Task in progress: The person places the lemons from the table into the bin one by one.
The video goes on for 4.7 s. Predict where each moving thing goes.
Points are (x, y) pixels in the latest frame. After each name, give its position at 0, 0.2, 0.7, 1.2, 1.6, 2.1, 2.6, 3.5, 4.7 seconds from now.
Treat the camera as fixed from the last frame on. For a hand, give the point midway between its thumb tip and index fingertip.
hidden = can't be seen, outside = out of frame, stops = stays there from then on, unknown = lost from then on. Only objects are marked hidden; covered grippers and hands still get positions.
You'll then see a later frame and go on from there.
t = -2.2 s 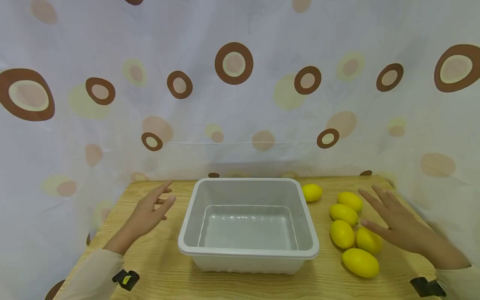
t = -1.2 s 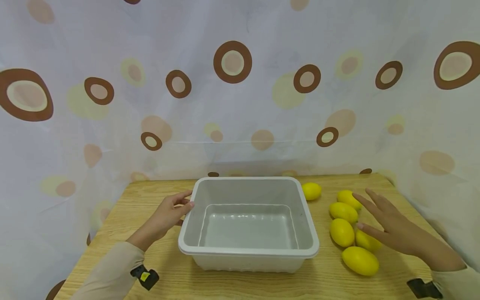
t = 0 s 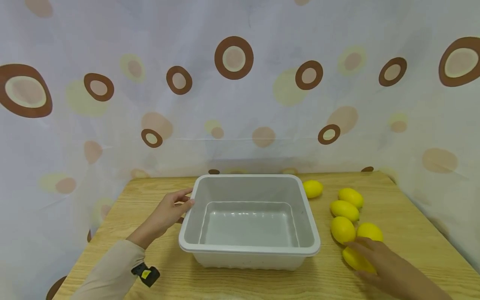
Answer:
yellow lemon: (361, 259) (361, 259) (361, 258) (359, 258) (360, 259) (366, 246) (346, 207) (256, 182) (259, 209)
right hand: (349, 257) (351, 259) (349, 257) (347, 257) (346, 256) (358, 244) (338, 210) (256, 183) (260, 209)

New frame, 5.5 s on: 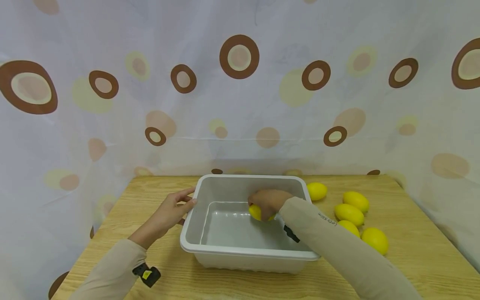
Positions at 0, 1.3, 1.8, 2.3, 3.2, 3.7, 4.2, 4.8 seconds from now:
right hand: (263, 212) (265, 214) (258, 212) (253, 197) (336, 193) (365, 218) (368, 232) (366, 234)

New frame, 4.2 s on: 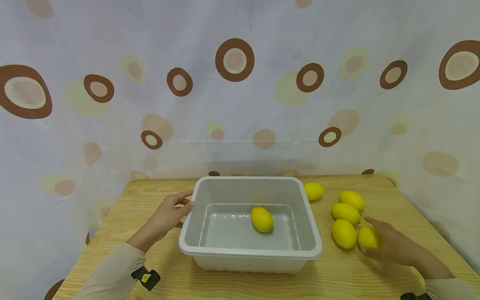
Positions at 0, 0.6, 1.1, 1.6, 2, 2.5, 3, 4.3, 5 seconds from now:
yellow lemon: (371, 239) (370, 238) (376, 241) (382, 227) (377, 196) (351, 178) (298, 176) (277, 211) (282, 214)
right hand: (364, 230) (362, 232) (369, 234) (375, 222) (365, 193) (341, 177) (293, 177) (280, 213) (284, 216)

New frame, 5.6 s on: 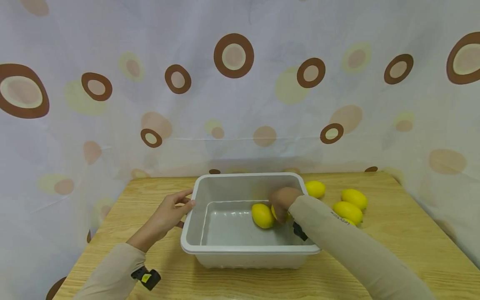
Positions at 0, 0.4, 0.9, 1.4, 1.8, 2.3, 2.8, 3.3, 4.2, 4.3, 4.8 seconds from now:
yellow lemon: (282, 212) (282, 222) stops
right hand: (287, 213) (287, 211) (278, 211) (265, 201) (277, 177) (324, 177) (334, 204) (341, 224) (336, 228) (336, 228) (342, 227)

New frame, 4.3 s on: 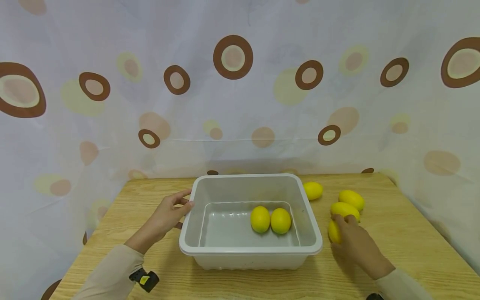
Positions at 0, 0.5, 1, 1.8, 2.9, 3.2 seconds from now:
yellow lemon: (340, 232) (345, 233) (347, 213) (306, 183) (251, 198) (246, 203)
right hand: (334, 228) (339, 227) (340, 207) (301, 182) (252, 199) (247, 203)

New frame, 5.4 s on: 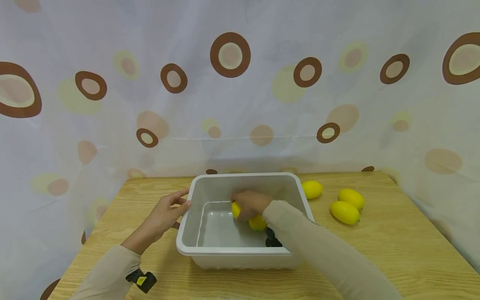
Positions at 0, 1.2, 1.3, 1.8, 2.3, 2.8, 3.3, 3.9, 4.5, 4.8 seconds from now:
yellow lemon: (239, 210) (234, 219) stops
right hand: (242, 210) (239, 212) (237, 211) (235, 190) (284, 164) (328, 180) (339, 203) (337, 211) stops

